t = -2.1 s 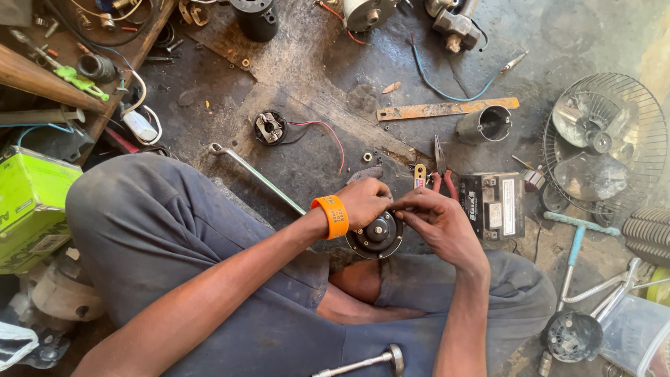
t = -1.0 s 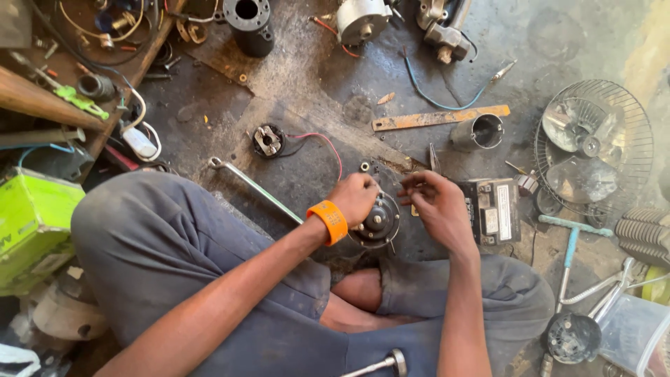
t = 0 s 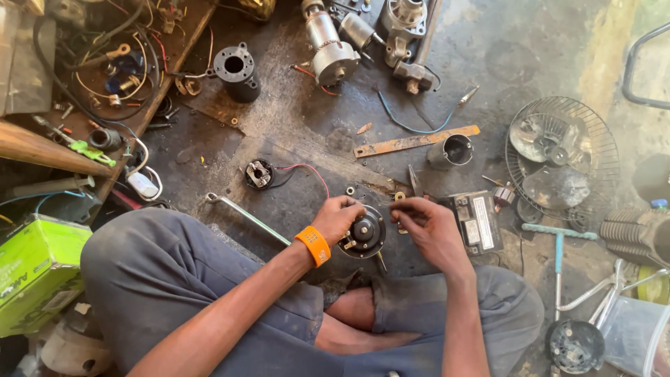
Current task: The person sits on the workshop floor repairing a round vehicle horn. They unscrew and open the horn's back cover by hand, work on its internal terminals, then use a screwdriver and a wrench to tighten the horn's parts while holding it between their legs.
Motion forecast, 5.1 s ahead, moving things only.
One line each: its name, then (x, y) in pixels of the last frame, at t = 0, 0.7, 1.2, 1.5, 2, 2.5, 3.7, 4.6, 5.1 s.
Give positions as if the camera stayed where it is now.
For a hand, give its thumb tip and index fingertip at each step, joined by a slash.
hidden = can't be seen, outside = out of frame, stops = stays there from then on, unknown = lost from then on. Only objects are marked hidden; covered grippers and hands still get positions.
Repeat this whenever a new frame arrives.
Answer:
round black vehicle horn: (360, 231) (362, 228) (360, 224) (361, 225) (362, 224) (363, 224) (364, 224) (362, 216) (361, 215)
left hand: (364, 209)/(362, 211) (373, 219)/(371, 208) (374, 216)/(369, 204) (375, 216)/(370, 205) (376, 216)/(370, 204) (377, 215)/(373, 204) (378, 216)/(372, 205) (373, 211)/(367, 200) (369, 201)/(367, 195)

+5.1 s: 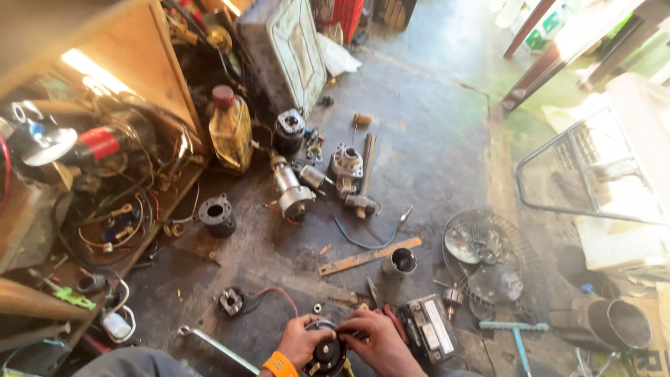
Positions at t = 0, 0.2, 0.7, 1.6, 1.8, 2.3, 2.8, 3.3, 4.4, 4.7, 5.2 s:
round black vehicle horn: (322, 349) (325, 347) (322, 342) (325, 334) (325, 335) (330, 342) (338, 365) (338, 363) (345, 360) (343, 367) (345, 376)
left hand: (331, 332)/(329, 325) (332, 333)/(330, 326) (331, 331)/(329, 323) (335, 332)/(333, 327) (336, 333)/(333, 327) (340, 341)/(337, 333) (344, 343)/(342, 334) (348, 344)/(345, 336) (346, 341)/(346, 336) (349, 352)/(349, 345) (351, 360)/(348, 349)
right hand: (342, 340)/(339, 331) (345, 340)/(343, 332) (343, 335)/(340, 327) (346, 337)/(346, 333) (346, 339)/(345, 335) (353, 346)/(351, 338) (357, 351)/(356, 341) (374, 349)/(362, 340) (363, 313)/(365, 312) (379, 347)/(379, 338) (376, 366)/(373, 354)

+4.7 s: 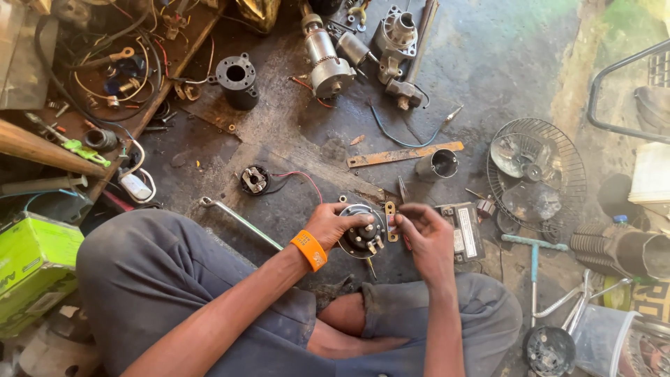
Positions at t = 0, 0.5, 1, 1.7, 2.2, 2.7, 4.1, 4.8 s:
round black vehicle horn: (360, 231) (362, 238) stops
left hand: (368, 219)/(367, 215) (370, 225)/(367, 217) (375, 236)/(367, 224) stops
right hand: (399, 219)/(399, 211) (393, 234)/(391, 224) (386, 242)/(383, 232) stops

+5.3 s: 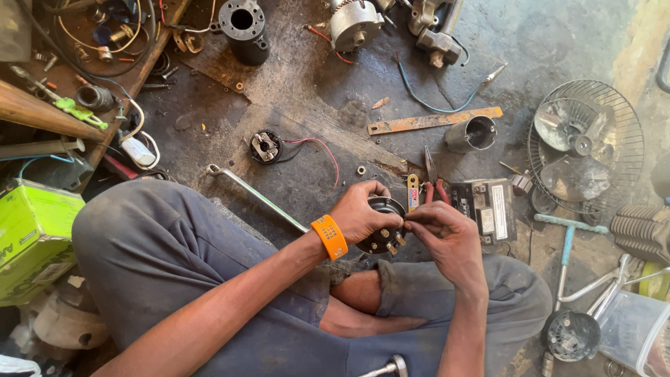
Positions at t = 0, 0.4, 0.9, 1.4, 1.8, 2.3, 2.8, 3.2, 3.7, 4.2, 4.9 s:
round black vehicle horn: (380, 225) (381, 224) (379, 224) (367, 194) (338, 160) (347, 165) (357, 174) (356, 175) (359, 166) (356, 163) (351, 177)
left hand: (398, 222)/(387, 204) (399, 221)/(387, 204) (397, 219)/(386, 204) (378, 185)/(370, 174) (340, 136)/(343, 134) (347, 147)/(352, 142) (367, 163)/(365, 154) (369, 163)/(363, 151) (374, 160)/(370, 146) (372, 157)/(366, 146) (364, 167)/(358, 154)
right hand: (410, 226)/(409, 216) (414, 225)/(410, 213) (418, 222)/(410, 213) (414, 214)/(406, 209) (370, 185)/(369, 171) (400, 190)/(401, 184) (378, 202)/(380, 190) (375, 203)/(378, 190) (378, 195)/(382, 188) (375, 190)/(381, 181) (371, 204)/(373, 193)

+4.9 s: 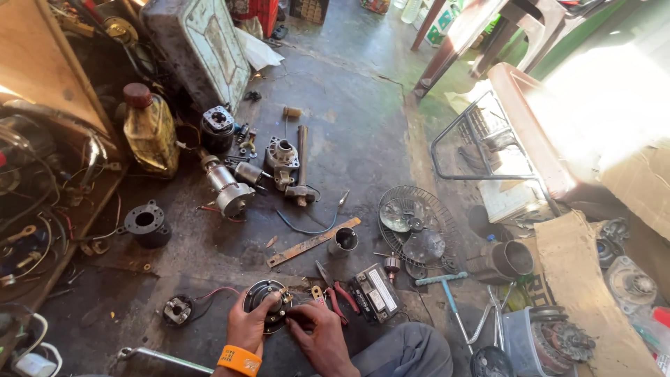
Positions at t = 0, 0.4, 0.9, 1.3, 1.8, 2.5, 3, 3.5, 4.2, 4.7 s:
round black vehicle horn: (267, 306) (270, 303) (270, 302) (271, 303) (271, 304) (273, 304) (274, 304) (275, 303) (281, 300) (285, 301)
left hand: (276, 294)/(269, 285) (281, 297)/(272, 284) (281, 296)/(272, 282) (281, 296)/(270, 283) (282, 295)/(271, 284) (282, 293)/(273, 283) (283, 291)/(274, 284) (284, 291)/(276, 283) (289, 290)/(281, 283) (295, 293)/(285, 283)
right hand: (288, 322)/(288, 312) (290, 319)/(291, 311) (292, 318)/(294, 309) (291, 318)/(295, 311) (299, 312)/(298, 308) (294, 316)/(297, 310) (295, 316)/(298, 311) (300, 316)/(299, 308) (306, 313)/(305, 309) (305, 316)/(307, 313)

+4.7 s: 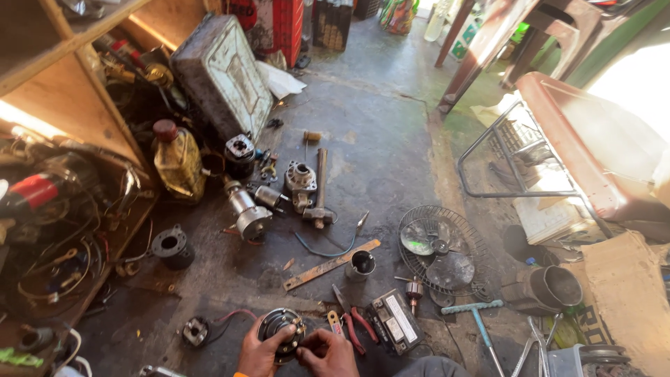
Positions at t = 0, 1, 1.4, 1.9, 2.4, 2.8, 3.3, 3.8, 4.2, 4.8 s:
right hand: (300, 351)/(303, 347) (314, 351)/(312, 339) (318, 349)/(315, 340) (319, 346)/(316, 339) (318, 351)/(315, 340) (317, 348)/(316, 340) (311, 346)/(313, 337) (309, 350)/(312, 343) stops

